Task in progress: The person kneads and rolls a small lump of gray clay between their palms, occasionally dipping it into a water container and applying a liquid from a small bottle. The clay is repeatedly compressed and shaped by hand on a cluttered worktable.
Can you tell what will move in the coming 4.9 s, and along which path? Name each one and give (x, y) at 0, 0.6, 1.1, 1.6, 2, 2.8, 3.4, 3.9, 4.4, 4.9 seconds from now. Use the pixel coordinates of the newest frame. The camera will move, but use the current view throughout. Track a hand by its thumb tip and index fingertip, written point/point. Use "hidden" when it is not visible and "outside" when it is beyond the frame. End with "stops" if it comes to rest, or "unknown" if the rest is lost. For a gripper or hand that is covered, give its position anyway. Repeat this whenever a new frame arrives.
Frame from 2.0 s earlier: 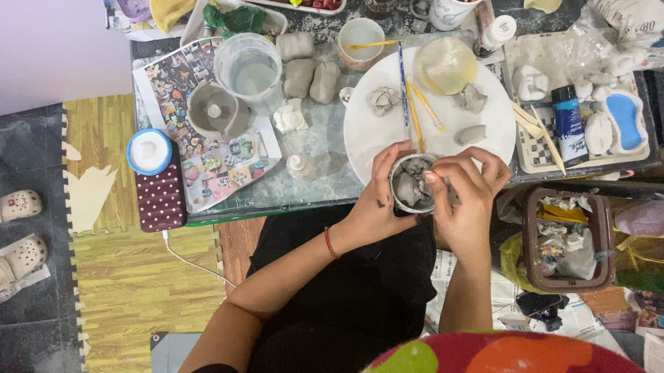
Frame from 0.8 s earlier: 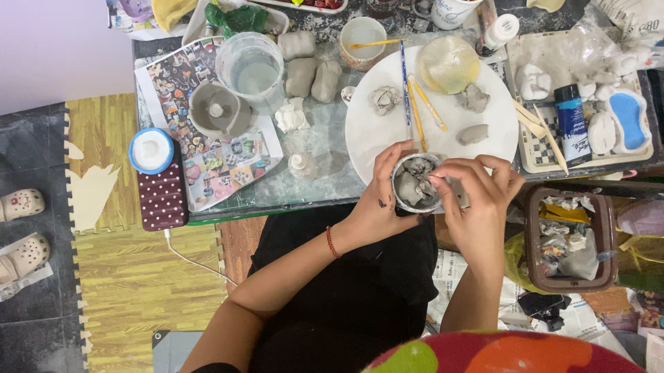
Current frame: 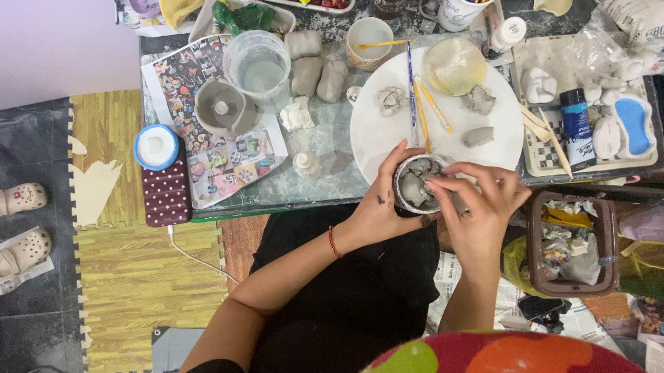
patterned cup of clay scraps: (422, 184) (393, 137) (390, 117) (402, 77) stops
crumbly gray clay scrap: (478, 99) (478, 99) (478, 99) (478, 99) (478, 99) (478, 99) (475, 174) (425, 186) (417, 88) (407, 50)
left hand: (435, 223)/(403, 140) (414, 165)/(363, 100) (383, 163)/(376, 126) (397, 201)/(380, 157) (404, 206)/(383, 154) (385, 185)/(374, 142) (409, 207)/(406, 169) (420, 152)/(469, 145) (407, 96)/(422, 71) (393, 71)/(400, 51)
right hand: (427, 189)/(434, 182) (496, 143)/(510, 126) (448, 172)/(465, 155) (444, 170)/(461, 163) (440, 177)/(461, 168) (460, 182)/(487, 171) (453, 182)/(475, 173) (425, 191)/(434, 171) (416, 101)/(429, 77) (416, 64)/(423, 42)

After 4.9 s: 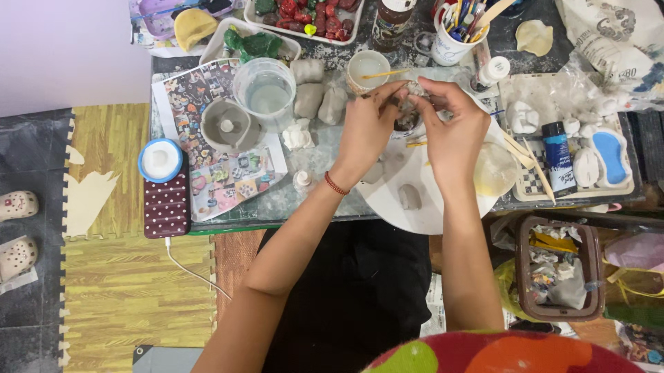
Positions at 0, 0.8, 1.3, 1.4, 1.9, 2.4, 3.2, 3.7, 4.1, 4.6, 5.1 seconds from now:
smooth gray clay lump: (409, 197) (409, 197) (409, 197) (409, 197) (409, 197) (409, 197) (413, 233) (408, 230) (423, 212) (419, 206) (419, 205)
left hand: (396, 103)/(402, 85) (412, 94)/(416, 71) (412, 99)/(411, 85) (408, 95)/(411, 76) (401, 107)/(425, 69) (424, 107)/(436, 84) (411, 237)/(411, 243) (413, 237)/(414, 242) (413, 198)/(419, 209) (411, 203)/(423, 202) (420, 202)/(412, 216)
right hand: (417, 99)/(424, 80) (424, 99)/(432, 75) (426, 100)/(434, 88) (421, 101)/(426, 89) (479, 94)/(475, 96) (408, 206)/(426, 177) (412, 237)/(413, 230) (431, 233)/(409, 234) (444, 212)/(422, 200) (432, 202)/(417, 207) (430, 203)/(419, 210)

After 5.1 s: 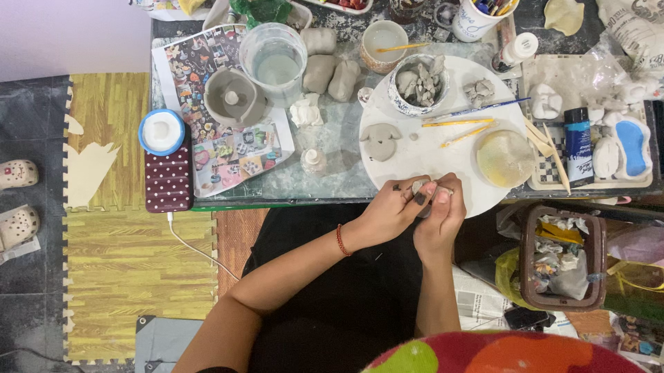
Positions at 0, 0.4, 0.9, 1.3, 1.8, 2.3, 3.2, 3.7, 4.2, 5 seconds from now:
smooth gray clay lump: (431, 191) (417, 191) (371, 203) (328, 196) (260, 149) (204, 56) (283, 157) (312, 198) (343, 204) (342, 204)
small spray bottle: (313, 161) (313, 161) (313, 161) (313, 161) (330, 162) (293, 117) (356, 207) (381, 238) (385, 246) (392, 250)
clear plastic water tub: (273, 59) (273, 59) (273, 59) (273, 59) (273, 59) (257, 57) (320, 154) stops
left hand: (434, 187)/(424, 201) (420, 185)/(420, 204) (374, 203)/(376, 218) (332, 195)/(336, 197) (255, 151)/(267, 138) (191, 41)/(212, 7) (274, 155)/(296, 124) (319, 206)/(320, 171) (319, 201)/(357, 170) (320, 198)/(357, 169)
right hand: (445, 189)/(432, 195) (441, 182)/(437, 182) (385, 189)/(389, 178) (288, 197)/(296, 197) (315, 164)/(338, 137) (284, 108)/(308, 56) (347, 202)/(386, 139) (360, 227)/(385, 212) (369, 227)/(386, 215) (379, 228)/(393, 222)

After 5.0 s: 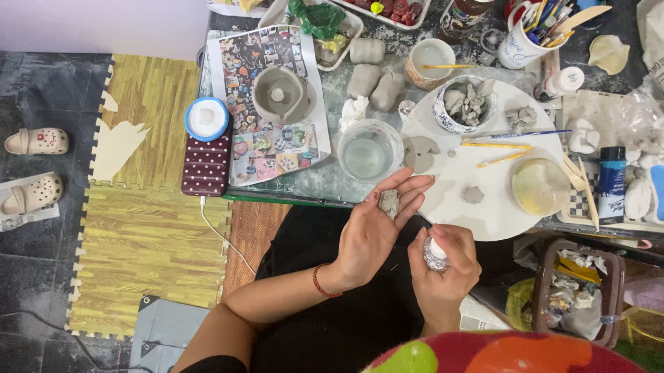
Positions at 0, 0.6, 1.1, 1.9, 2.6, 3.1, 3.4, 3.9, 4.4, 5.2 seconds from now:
smooth gray clay lump: (389, 202) (383, 200) (388, 200) (408, 198) (401, 200) (272, 176) (254, 184) (361, 212) (438, 185) (459, 217)
small gray clay piece: (472, 194) (472, 194) (472, 194) (472, 194) (472, 194) (472, 194) (472, 194) (472, 194) (474, 202) (465, 232)
small spray bottle: (436, 252) (427, 251) (433, 253) (497, 230) (503, 241) (318, 208) (303, 171) (312, 174) stops
left hand: (372, 193)/(411, 170) (368, 189)/(405, 167) (372, 191)/(410, 168) (395, 188)/(432, 171) (388, 188)/(425, 171) (235, 173)/(277, 136) (222, 181)/(258, 146) (339, 204)/(387, 178) (429, 171)/(464, 160) (470, 224)/(493, 203)
right hand: (418, 231)/(438, 226) (411, 231)/(428, 226) (414, 232)/(435, 230) (488, 214)/(504, 201) (496, 227)/(514, 216) (305, 220)/(318, 192) (291, 179)/(304, 157) (405, 229)/(417, 219) (466, 210)/(488, 200) (471, 228)/(522, 219)

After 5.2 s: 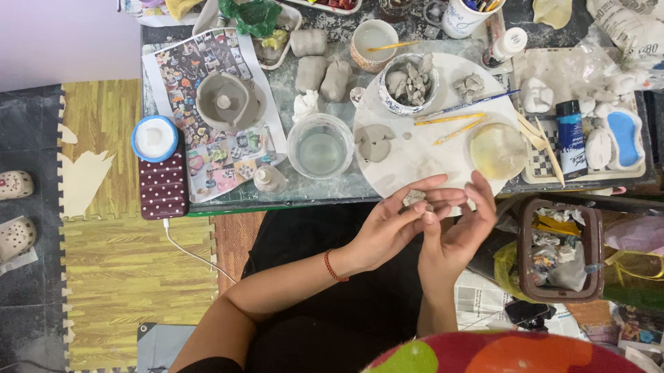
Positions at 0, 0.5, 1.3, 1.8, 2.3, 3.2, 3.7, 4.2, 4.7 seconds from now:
smooth gray clay lump: (413, 198) (417, 205) (420, 224) (429, 241) (423, 246) (423, 230) (422, 226) (433, 212) (435, 210)
left hand: (423, 203)/(445, 178) (413, 196)/(443, 175) (414, 225)/(449, 197) (420, 238)/(449, 226) (408, 264)/(432, 192) (422, 234)/(417, 226) (412, 227)/(416, 223) (422, 208)/(438, 190) (429, 215)/(453, 172)
right hand: (426, 207)/(471, 190) (420, 220)/(429, 211) (417, 234)/(420, 208) (425, 244)/(410, 229) (437, 249)/(413, 225) (431, 238)/(416, 228) (439, 239)/(415, 227) (447, 223)/(427, 209) (434, 220)/(416, 202)

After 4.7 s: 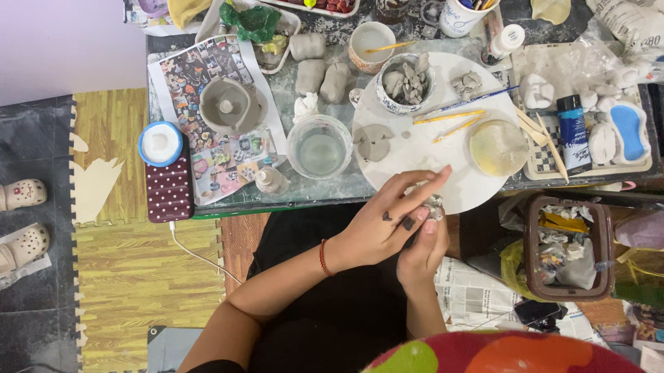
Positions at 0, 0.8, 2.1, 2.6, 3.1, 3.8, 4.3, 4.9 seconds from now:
smooth gray clay lump: (432, 208) (433, 218) (431, 193) (438, 174) (412, 179) (400, 214) (393, 236) (422, 223)
left hand: (425, 213)/(446, 169) (428, 229)/(447, 203) (399, 172)/(447, 166) (426, 152)/(450, 159) (412, 151)/(426, 159) (392, 205)/(366, 221) (416, 216)/(411, 238) (422, 200)/(435, 212)
right hand: (432, 219)/(414, 201) (441, 222)/(427, 202) (429, 196)/(414, 207) (439, 182)/(435, 168) (415, 191)/(440, 162) (438, 235)/(444, 231) (459, 229)/(457, 217) (444, 217)/(453, 203)

